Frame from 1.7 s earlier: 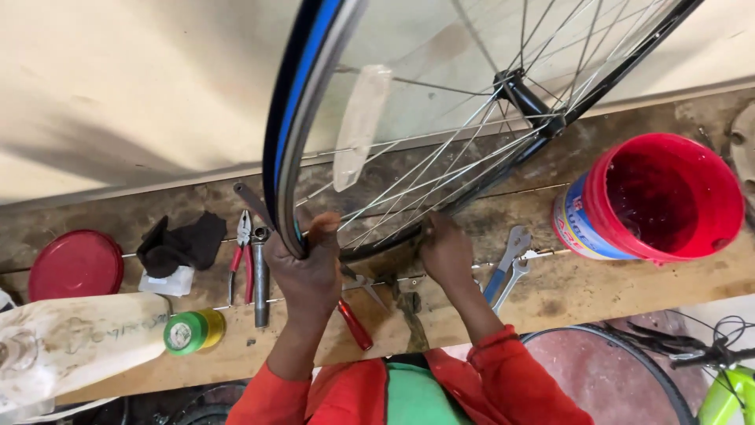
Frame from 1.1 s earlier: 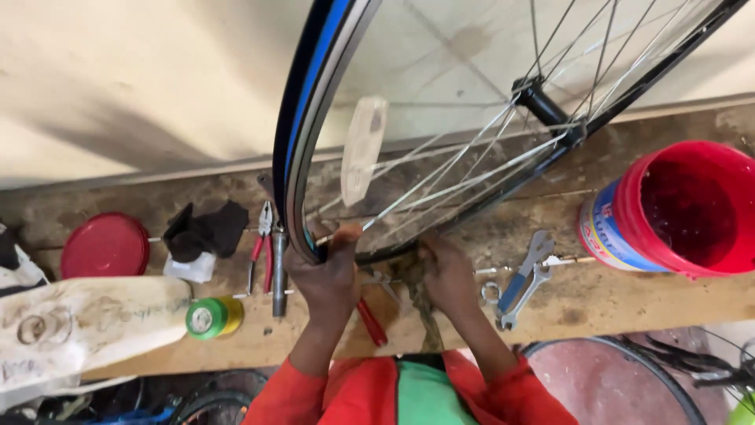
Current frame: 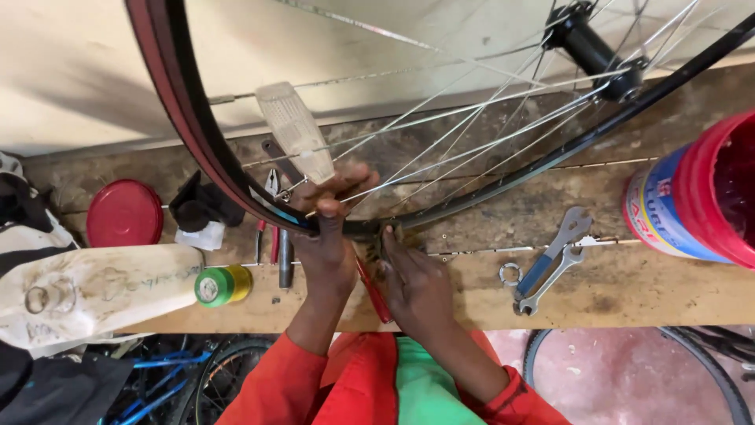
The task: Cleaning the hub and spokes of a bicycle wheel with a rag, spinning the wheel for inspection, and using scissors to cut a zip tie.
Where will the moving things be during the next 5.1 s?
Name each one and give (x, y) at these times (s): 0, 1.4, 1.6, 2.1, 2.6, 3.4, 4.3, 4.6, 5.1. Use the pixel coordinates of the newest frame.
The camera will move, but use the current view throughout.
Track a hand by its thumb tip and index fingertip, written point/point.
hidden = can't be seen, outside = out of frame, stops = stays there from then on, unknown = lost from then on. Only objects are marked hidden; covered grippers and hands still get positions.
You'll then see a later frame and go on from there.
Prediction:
bicycle wheel with blue rim tape: (590, 52) (645, 36) (617, 46) (611, 51) (614, 53) (618, 43) (576, 68) (573, 70) (569, 68)
crumpled olive-green rag: (380, 242) (415, 231) (466, 237) (623, 116) (489, 168) (372, 234) (672, 66) (667, 70) (594, 110)
left hand: (327, 206)/(337, 177) (375, 190)/(367, 204) (368, 192)/(358, 208) (360, 178)/(330, 191) (357, 174)/(325, 187) (341, 177)/(315, 163) (263, 174)/(291, 169) (263, 181)/(294, 178) (266, 169)/(289, 163)
right hand: (384, 262)/(380, 227) (428, 241)/(420, 223) (493, 236)/(487, 213) (589, 122)/(597, 110) (446, 179)/(434, 165) (385, 209)/(364, 178) (612, 100)/(611, 117) (604, 113)/(598, 112) (553, 143)/(532, 153)

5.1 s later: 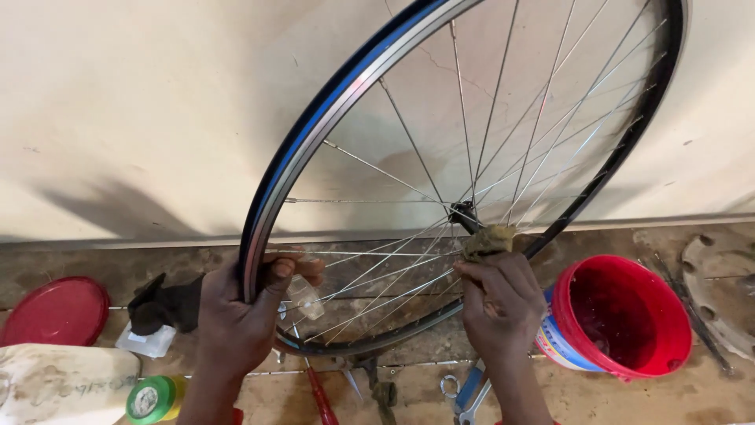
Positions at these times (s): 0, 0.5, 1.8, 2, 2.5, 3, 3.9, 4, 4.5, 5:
bicycle wheel with blue rim tape: (471, 222) (473, 223) (459, 229) (457, 234) (452, 239) (475, 234) (482, 230) (483, 230) (484, 237) (475, 228)
crumpled olive-green rag: (488, 244) (453, 244) (407, 250) (423, 253) (521, 349) (420, 288) (401, 252) (356, 262) (391, 291) (380, 356)
left hand: (291, 262)/(303, 260) (295, 261)/(309, 255) (282, 270)/(296, 268) (283, 276)/(295, 270) (248, 355)/(272, 259) (322, 333)/(324, 322) (309, 309)/(338, 268) (302, 316)/(337, 264) (298, 295)/(324, 256) (266, 328)/(302, 324)
right hand: (469, 262)/(458, 267) (427, 267)/(434, 239) (431, 267)/(419, 246) (451, 272)/(446, 245) (549, 334)/(529, 313) (427, 301)/(426, 296) (383, 297)/(399, 261) (358, 309)/(370, 268) (433, 315)/(432, 297) (381, 366)/(390, 343)

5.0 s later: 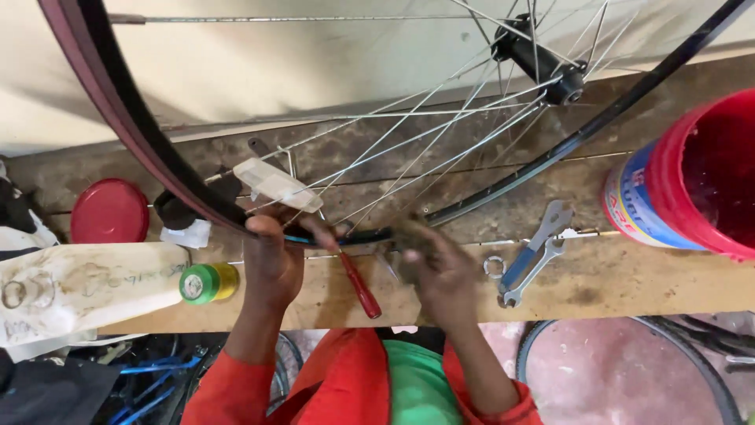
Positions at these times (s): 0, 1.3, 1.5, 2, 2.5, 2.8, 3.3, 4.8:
bicycle wheel with blue rim tape: (537, 61) (560, 57) (575, 57) (593, 58) (599, 64) (600, 61) (616, 54) (595, 71)
crumpled olive-green rag: (408, 242) (460, 254) (416, 248) (407, 266) (405, 260) (414, 253) (420, 249) (404, 262)
left hand: (255, 224)/(308, 214) (333, 187)/(315, 209) (347, 199)/(326, 215) (357, 214)/(337, 218) (363, 208)/(340, 243) (366, 211)/(343, 221) (370, 205)/(345, 219) (335, 202)/(295, 222)
right hand: (410, 253)/(420, 227) (464, 260)/(452, 234) (417, 251)/(407, 230) (423, 264)/(407, 245) (422, 274)/(410, 241) (427, 265)/(411, 245) (430, 261)/(410, 241) (422, 272)/(400, 249)

